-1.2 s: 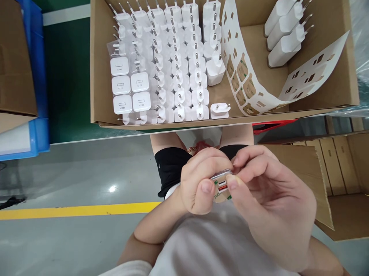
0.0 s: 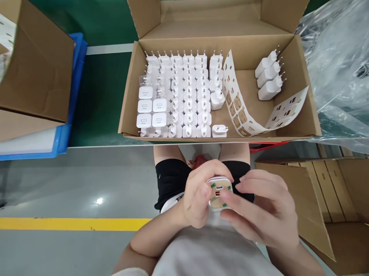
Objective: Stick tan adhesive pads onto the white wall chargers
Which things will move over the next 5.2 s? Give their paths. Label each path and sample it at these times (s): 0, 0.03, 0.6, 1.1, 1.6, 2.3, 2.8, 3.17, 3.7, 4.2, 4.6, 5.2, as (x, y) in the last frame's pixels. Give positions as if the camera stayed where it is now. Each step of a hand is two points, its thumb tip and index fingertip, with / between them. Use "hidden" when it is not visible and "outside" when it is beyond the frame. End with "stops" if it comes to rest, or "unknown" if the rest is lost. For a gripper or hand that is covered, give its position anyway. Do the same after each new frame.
white wall charger: (219, 192) (219, 192) (212, 187) (214, 194) (221, 190) (214, 183) (213, 189) (214, 190) (217, 188) (215, 187) stops
tan adhesive pad: (219, 193) (219, 194) (212, 187) (215, 196) (223, 189) (219, 183) (218, 188) (218, 189) (220, 186) (217, 187) (215, 187) (213, 188)
left hand: (215, 186)/(232, 191) (218, 190)/(233, 191) (234, 196)/(226, 192) (225, 181)/(226, 194) (216, 188)/(234, 185) (216, 188)/(227, 170) (231, 211)/(232, 182) (234, 213)/(235, 181) (232, 203)/(236, 180) (227, 202)/(231, 185) (225, 201)/(227, 185) (225, 205)/(224, 186)
right hand: (230, 204)/(223, 197) (232, 205)/(230, 193) (217, 196)/(235, 170) (223, 197)/(229, 171) (226, 210)/(226, 185) (229, 196)/(224, 205) (221, 194)/(228, 206) (220, 193)/(227, 205) (218, 193)/(227, 198) (217, 197)/(224, 203) (214, 197)/(223, 202) (213, 198)/(221, 202)

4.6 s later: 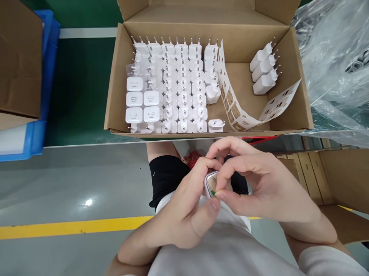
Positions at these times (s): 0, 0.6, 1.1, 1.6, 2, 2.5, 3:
white wall charger: (212, 184) (211, 185) (211, 182) (210, 176) stops
tan adhesive pad: (214, 184) (213, 185) (214, 183) (214, 177) stops
left hand: (225, 198)/(226, 181) (225, 202)/(223, 182) (222, 198)/(221, 174) (221, 188)/(218, 165) (225, 190)/(217, 168) (222, 190)/(217, 169) (223, 198)/(216, 170)
right hand: (213, 194)/(223, 199) (212, 195)/(221, 199) (218, 191)/(217, 196) (221, 187)/(221, 199) (221, 188)/(225, 200) (219, 184)/(224, 194) (219, 182)/(226, 190)

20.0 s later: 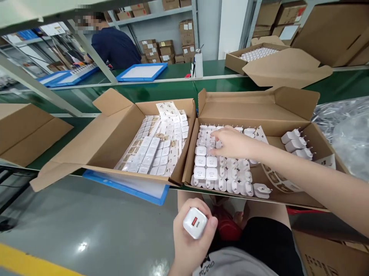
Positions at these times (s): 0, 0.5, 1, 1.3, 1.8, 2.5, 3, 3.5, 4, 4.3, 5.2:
white wall charger: (195, 222) (186, 198) (236, 214) (251, 230) (258, 233) (251, 241) (261, 261) (258, 259) (251, 248) (248, 245) (221, 156)
clear sheet of white faceplates: (206, 163) (210, 160) (282, 221) (297, 243) (304, 246) (278, 227) (270, 225) (275, 231) (271, 226) (271, 226) (235, 171)
white charger faceplate: (201, 150) (205, 150) (279, 204) (296, 223) (299, 227) (275, 226) (281, 237) (288, 234) (288, 226) (293, 224) (331, 217)
left hand: (213, 213)/(208, 219) (203, 185)/(195, 178) (262, 218)/(254, 212) (278, 234)/(278, 231) (290, 246)/(288, 238) (269, 235)/(270, 237) (273, 252)/(284, 257) (271, 249)/(279, 256) (263, 237)/(268, 244) (260, 236)/(265, 243) (236, 163)/(233, 156)
right hand: (212, 152)/(214, 148) (216, 151)/(215, 135) (296, 213)/(306, 190) (297, 233)/(296, 210) (293, 231)/(301, 232) (284, 235)/(282, 219) (285, 244)/(286, 241) (289, 227)/(299, 245) (293, 218)/(303, 236) (297, 217)/(307, 234) (340, 214)/(342, 220)

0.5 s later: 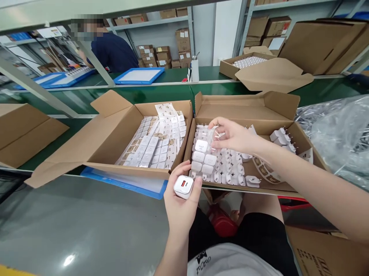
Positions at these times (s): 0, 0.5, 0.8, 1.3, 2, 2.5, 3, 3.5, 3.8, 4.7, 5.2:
white wall charger: (184, 186) (228, 199) (241, 211) (248, 215) (241, 221) (250, 237) (247, 235) (241, 226) (239, 224) (215, 150) (261, 211)
clear sheet of white faceplates: (205, 153) (267, 201) (279, 219) (286, 222) (265, 208) (258, 207) (262, 212) (258, 208) (258, 208) (228, 162) (228, 162)
white charger faceplate: (201, 146) (264, 188) (278, 203) (281, 207) (262, 208) (266, 217) (272, 213) (272, 207) (276, 205) (304, 196) (307, 239)
left hand: (200, 175)/(192, 169) (250, 201)/(244, 196) (263, 214)/(263, 210) (274, 224)/(272, 217) (257, 217)/(257, 217) (261, 231)/(268, 231) (258, 228)/(264, 230) (252, 218)/(255, 221) (249, 217)/(252, 220) (228, 156)/(225, 149) (303, 228)/(273, 223)
right hand: (211, 146)/(210, 132) (278, 194)/(285, 174) (279, 213)/(278, 192) (277, 211)/(282, 210) (269, 215)/(266, 199) (269, 220)/(269, 216) (273, 207)/(280, 220) (277, 200)/(284, 213) (280, 199)/(287, 211) (312, 194)/(313, 197) (316, 230)/(301, 234)

